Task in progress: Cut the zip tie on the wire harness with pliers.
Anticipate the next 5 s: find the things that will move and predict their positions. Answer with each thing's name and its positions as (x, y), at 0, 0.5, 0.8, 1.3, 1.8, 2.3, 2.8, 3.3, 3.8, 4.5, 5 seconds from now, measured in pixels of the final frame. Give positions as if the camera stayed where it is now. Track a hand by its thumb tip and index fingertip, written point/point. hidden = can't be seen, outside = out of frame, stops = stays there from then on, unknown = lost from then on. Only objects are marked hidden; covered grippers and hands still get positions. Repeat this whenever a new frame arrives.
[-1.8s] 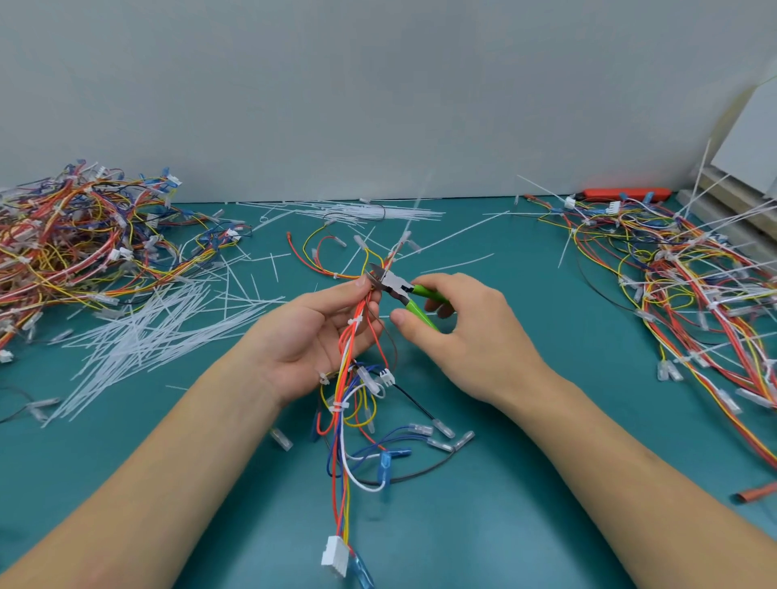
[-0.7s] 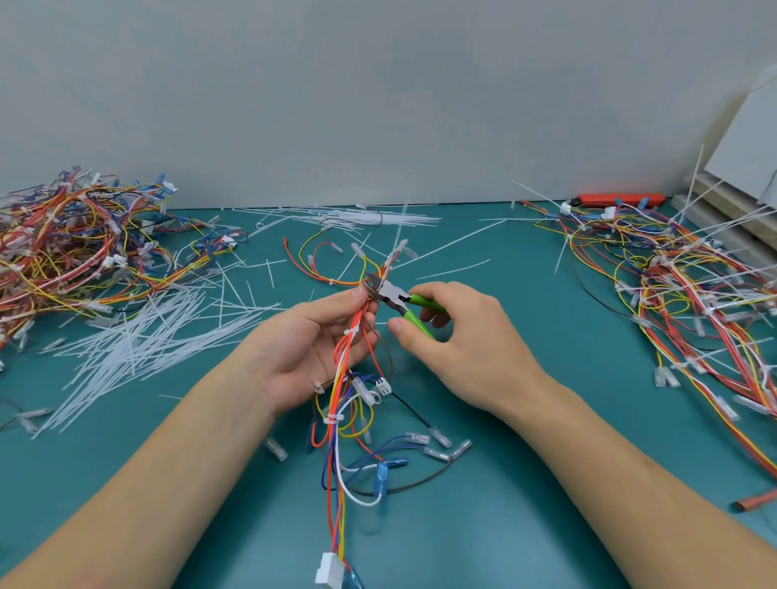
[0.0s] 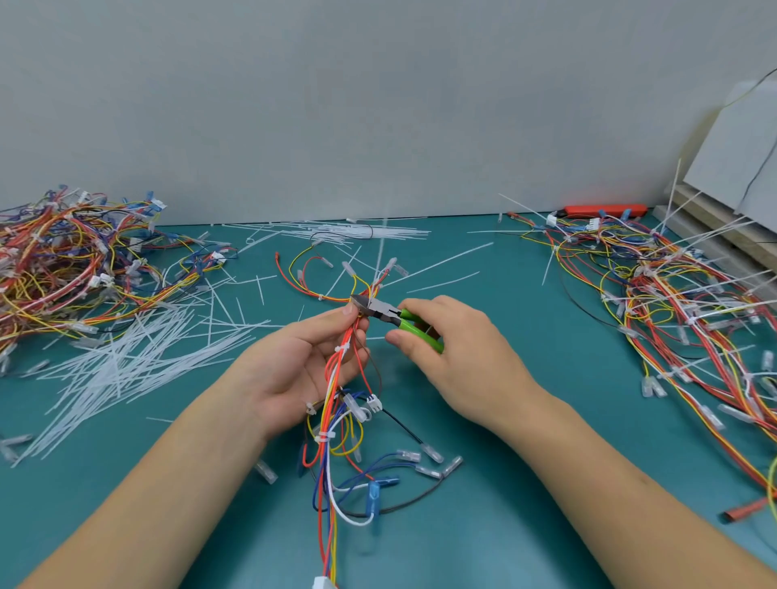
right hand: (390, 329)/(398, 330) (385, 328)/(390, 317) (388, 319)/(409, 328) (387, 326)/(393, 313) (388, 322)/(403, 321) (390, 328)/(399, 326) (390, 325)/(411, 332) (390, 334)/(406, 337) (391, 331)/(402, 333) (388, 331)/(404, 336) (387, 328)/(397, 332)

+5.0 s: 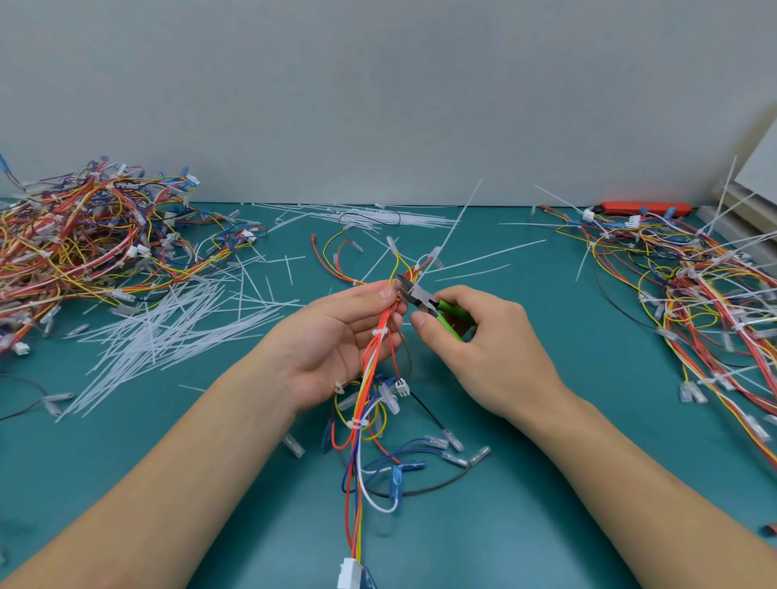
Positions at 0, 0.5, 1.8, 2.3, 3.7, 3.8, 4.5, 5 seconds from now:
multicolored wire harness: (367, 385) (366, 385) (367, 384) (366, 384) (351, 401) (350, 400) (342, 405) (344, 406)
green-handled cutting pliers: (439, 311) (440, 310) (439, 311) (442, 306) (465, 299) (469, 297) (488, 294) (484, 293)
left hand: (399, 297)/(411, 291) (397, 294)/(410, 287) (399, 297)/(411, 294) (399, 294)/(409, 290) (404, 327)/(411, 322) (400, 315)/(405, 319) (404, 306)/(400, 324) (408, 312)/(409, 312)
right hand: (420, 313)/(428, 318) (421, 308)/(441, 327) (419, 314)/(422, 315) (419, 308)/(438, 326) (430, 311)/(440, 303) (428, 312)/(440, 302) (440, 302)/(459, 287) (441, 298)/(457, 286)

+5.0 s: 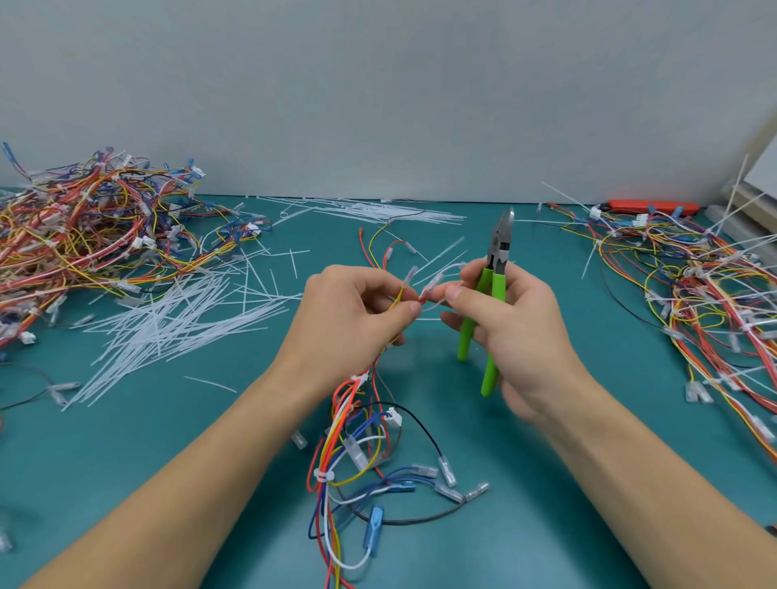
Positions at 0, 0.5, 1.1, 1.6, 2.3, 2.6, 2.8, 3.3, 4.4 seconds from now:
multicolored wire harness: (348, 400) (349, 399) (343, 400) (347, 399) (332, 381) (331, 383) (334, 386) (337, 388) (344, 389)
green-handled cutting pliers: (490, 289) (489, 286) (489, 287) (485, 286) (438, 300) (437, 297) (436, 296) (439, 297) (441, 304)
left hand: (414, 308)/(414, 308) (403, 299)/(403, 302) (423, 318)/(423, 326) (433, 318)/(423, 337) (382, 271)/(398, 284) (387, 271)/(400, 284) (391, 281)/(403, 290) (393, 289)/(408, 292) (399, 294)/(412, 299)
right hand: (447, 293)/(463, 281) (445, 296)/(460, 283) (448, 293)/(461, 279) (446, 287)/(453, 281) (427, 341)/(432, 296) (429, 331)/(429, 282) (428, 329)/(429, 280) (439, 315)/(431, 288) (433, 316)/(440, 313)

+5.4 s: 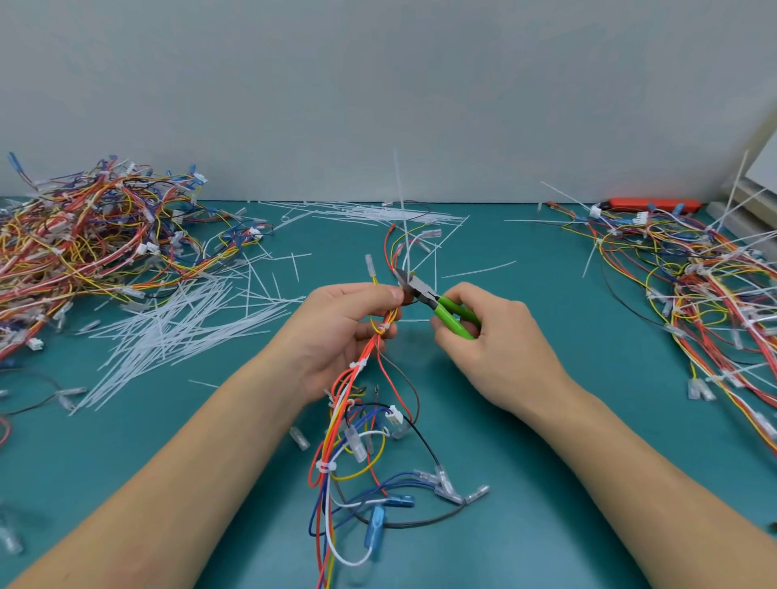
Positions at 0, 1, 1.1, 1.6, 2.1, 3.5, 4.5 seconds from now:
right hand: (437, 325)/(443, 322) (427, 324)/(433, 311) (427, 326)/(429, 308) (433, 317)/(445, 322) (423, 324)/(433, 311) (426, 318)/(450, 328) (426, 314)/(450, 323)

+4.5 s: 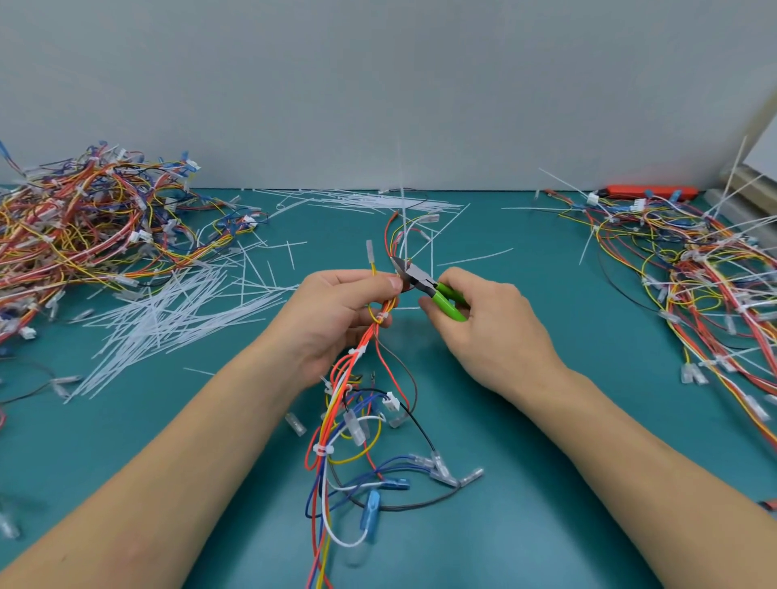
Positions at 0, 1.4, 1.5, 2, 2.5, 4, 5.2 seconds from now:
left hand: (400, 288)/(410, 287) (402, 288)/(409, 289) (403, 288)/(410, 288) (404, 288)/(413, 286) (403, 293)/(410, 293) (406, 296)/(411, 297) (395, 292)/(401, 300)
right hand: (422, 301)/(446, 310) (415, 308)/(433, 303) (417, 307)/(442, 314) (425, 306)/(456, 317) (419, 312)/(445, 319) (427, 307)/(457, 323) (426, 322)/(431, 298)

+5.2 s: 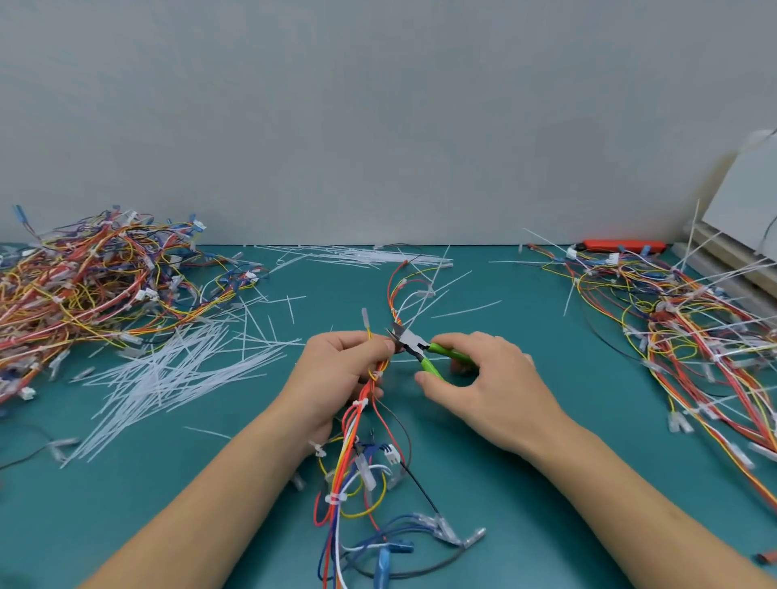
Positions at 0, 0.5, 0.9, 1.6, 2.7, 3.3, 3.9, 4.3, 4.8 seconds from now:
multicolored wire harness: (354, 431) (337, 436) (348, 446) (351, 441) (338, 445) stops
green-handled cutting pliers: (432, 357) (464, 346) (439, 369) (448, 347) (431, 352) stops
left hand: (391, 347)/(397, 354) (378, 332)/(391, 335) (395, 336)/(402, 346) (395, 334)/(405, 338) (390, 346)/(394, 351) (392, 346)/(396, 349) (392, 347)/(398, 351) (391, 345)/(398, 349) (391, 353)/(399, 349)
right hand: (422, 377)/(426, 352) (466, 325)/(407, 352) (441, 333)/(410, 378) (435, 379)/(444, 326) (429, 379)/(426, 339) (421, 375)/(425, 341) (422, 368)/(430, 353) (418, 377)/(425, 347) (422, 370)/(435, 362)

